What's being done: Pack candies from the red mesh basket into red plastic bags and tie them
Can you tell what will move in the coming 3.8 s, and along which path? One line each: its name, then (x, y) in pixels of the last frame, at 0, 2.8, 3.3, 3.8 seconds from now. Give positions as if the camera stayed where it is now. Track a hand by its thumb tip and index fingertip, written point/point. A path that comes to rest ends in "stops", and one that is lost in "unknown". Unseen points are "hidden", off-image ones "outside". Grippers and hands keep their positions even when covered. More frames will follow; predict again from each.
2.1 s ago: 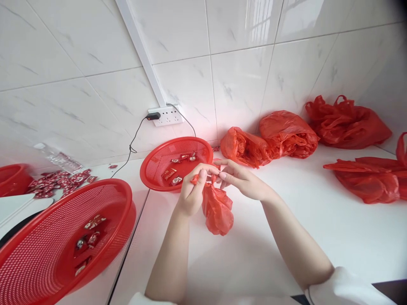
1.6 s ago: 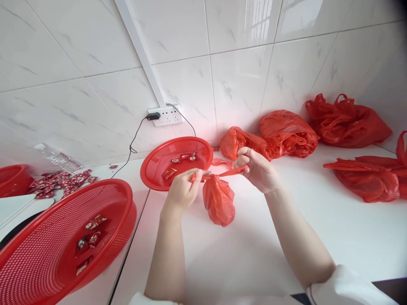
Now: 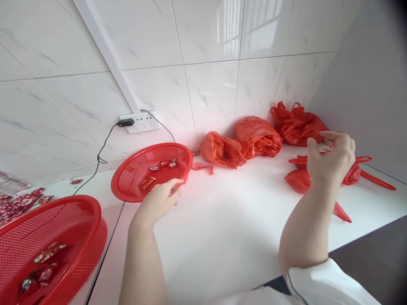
red plastic bag: hidden (281, 142) (271, 128) (215, 183)
crumpled bundle of orange-red bags: (223, 150) hidden (233, 153) (231, 155)
right hand: (273, 157)/(271, 158) (284, 141)/(283, 137) (282, 141)/(280, 140) (236, 171)/(228, 169)

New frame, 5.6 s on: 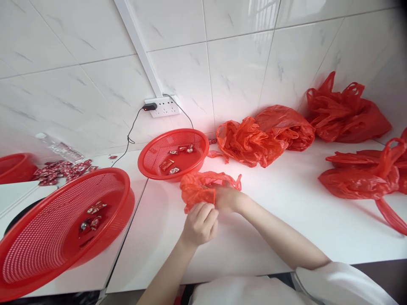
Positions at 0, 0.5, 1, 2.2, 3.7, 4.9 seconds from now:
red plastic bag: (203, 188) (200, 190) (197, 201) (203, 197) (197, 192) (197, 192)
small red mesh basket: (174, 155) (174, 155) (174, 155) (174, 155) (176, 139) (153, 142)
round white and red candy: (174, 170) (174, 170) (174, 170) (174, 170) hidden (209, 172)
left hand: (212, 215)/(221, 216) (175, 201)/(162, 177) (214, 243)/(229, 236) (195, 211)/(196, 185) (189, 188)/(186, 179) (180, 185)/(183, 183)
right hand: (210, 210)/(205, 206) (221, 189)/(221, 184) (226, 190)/(221, 184) (223, 206)/(210, 183) (198, 173)/(197, 171) (209, 167)/(205, 154)

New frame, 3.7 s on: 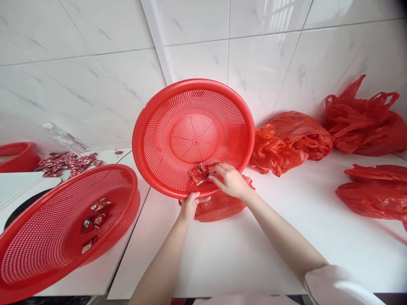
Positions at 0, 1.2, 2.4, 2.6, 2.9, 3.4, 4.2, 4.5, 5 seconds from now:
small red mesh basket: (193, 139) (170, 140) (196, 138) (184, 137) (179, 137) (186, 137) (188, 137) (185, 137) (172, 136)
round white and red candy: hidden (226, 177) (220, 199) stops
small dark red foil candy: hidden (207, 160) (229, 165) (230, 166) (228, 170) (227, 191) stops
dark red square candy packet: hidden hidden (214, 167) (214, 167) (214, 167) (214, 167) (228, 162) (227, 165) (225, 183)
left hand: (200, 191)/(197, 181) (191, 188)/(194, 186) (201, 192)/(199, 183) (194, 189)/(195, 181) (191, 188)/(192, 185) (194, 190)/(194, 182) (194, 189)/(193, 182) (192, 188)/(191, 180) (189, 187)/(189, 182)
right hand: (211, 177)/(209, 173) (226, 171)/(221, 157) (229, 167)/(225, 157) (229, 168)/(225, 160) (227, 175)/(224, 162) (225, 170)/(222, 168) (229, 164)/(224, 159) (226, 171)/(222, 161) (229, 190)/(226, 184)

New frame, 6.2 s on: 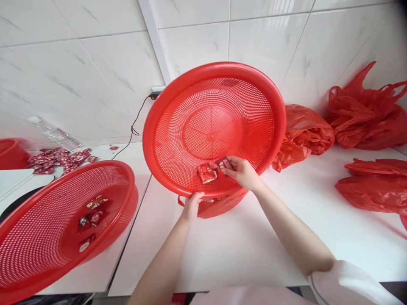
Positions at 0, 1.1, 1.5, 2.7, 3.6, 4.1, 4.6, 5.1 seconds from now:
small red mesh basket: (214, 130) (174, 129) (231, 136) (186, 127) (161, 124) (209, 132) (182, 130) (163, 134)
small red and white candy packet: (224, 164) (207, 202) stops
red and gold candy packet: (207, 174) (207, 174) (218, 172) (231, 169) (219, 187) (216, 189) (213, 192) (210, 195)
red candy packet with white print: hidden hidden (219, 180) (219, 180) (219, 180) (216, 177) (222, 165) (223, 189)
left hand: (204, 191)/(204, 185) (195, 185)/(196, 177) (212, 195)/(213, 185) (194, 186)/(195, 178) (185, 183)/(183, 174) (206, 191)/(208, 182) (195, 185)/(194, 176) (184, 181)/(188, 178)
right hand: (221, 170)/(219, 162) (221, 173)/(218, 171) (221, 171)/(213, 170) (233, 155)/(237, 169) (220, 177)/(216, 179) (217, 182)/(212, 173) (224, 168)/(221, 169) (226, 164)/(223, 158)

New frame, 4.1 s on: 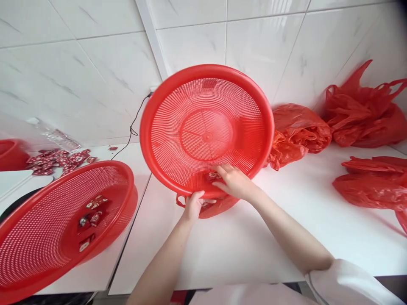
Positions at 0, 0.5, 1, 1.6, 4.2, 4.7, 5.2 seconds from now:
red plastic bag: (216, 206) (216, 206) (216, 206) (216, 206) (213, 193) (211, 191) (222, 204)
small red mesh basket: (207, 132) (180, 130) (161, 134) (214, 99) (163, 152) stops
red candy packet with white print: (214, 176) (220, 164) (221, 188) (221, 188) (221, 188) hidden hidden
left hand: (204, 190)/(206, 181) (193, 185)/(192, 175) (183, 181)/(186, 177) (149, 185)/(138, 183) (183, 185)/(180, 193) (164, 178)/(166, 180) (225, 185)/(211, 145)
right hand: (215, 181)/(210, 172) (222, 167)/(219, 168) (224, 163)/(221, 157) (244, 147)/(239, 147) (230, 168)/(231, 169) (254, 156)/(252, 145) (244, 174)/(249, 132)

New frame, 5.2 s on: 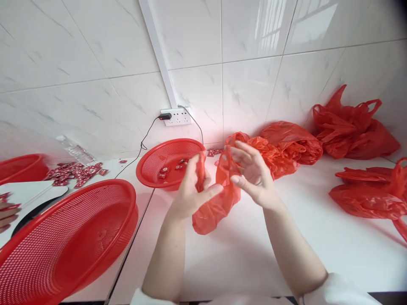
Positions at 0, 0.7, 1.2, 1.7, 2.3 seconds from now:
red plastic bag: (215, 199) (212, 203) (211, 199) (212, 214) (218, 196)
left hand: (220, 188)/(209, 156) (208, 169)/(215, 179) (201, 166)/(208, 174) (201, 178)/(215, 182) (200, 171)/(203, 184)
right hand: (233, 177)/(236, 146) (233, 172)/(230, 167) (230, 200)/(232, 199) (219, 200)/(208, 173) (236, 158)/(236, 170)

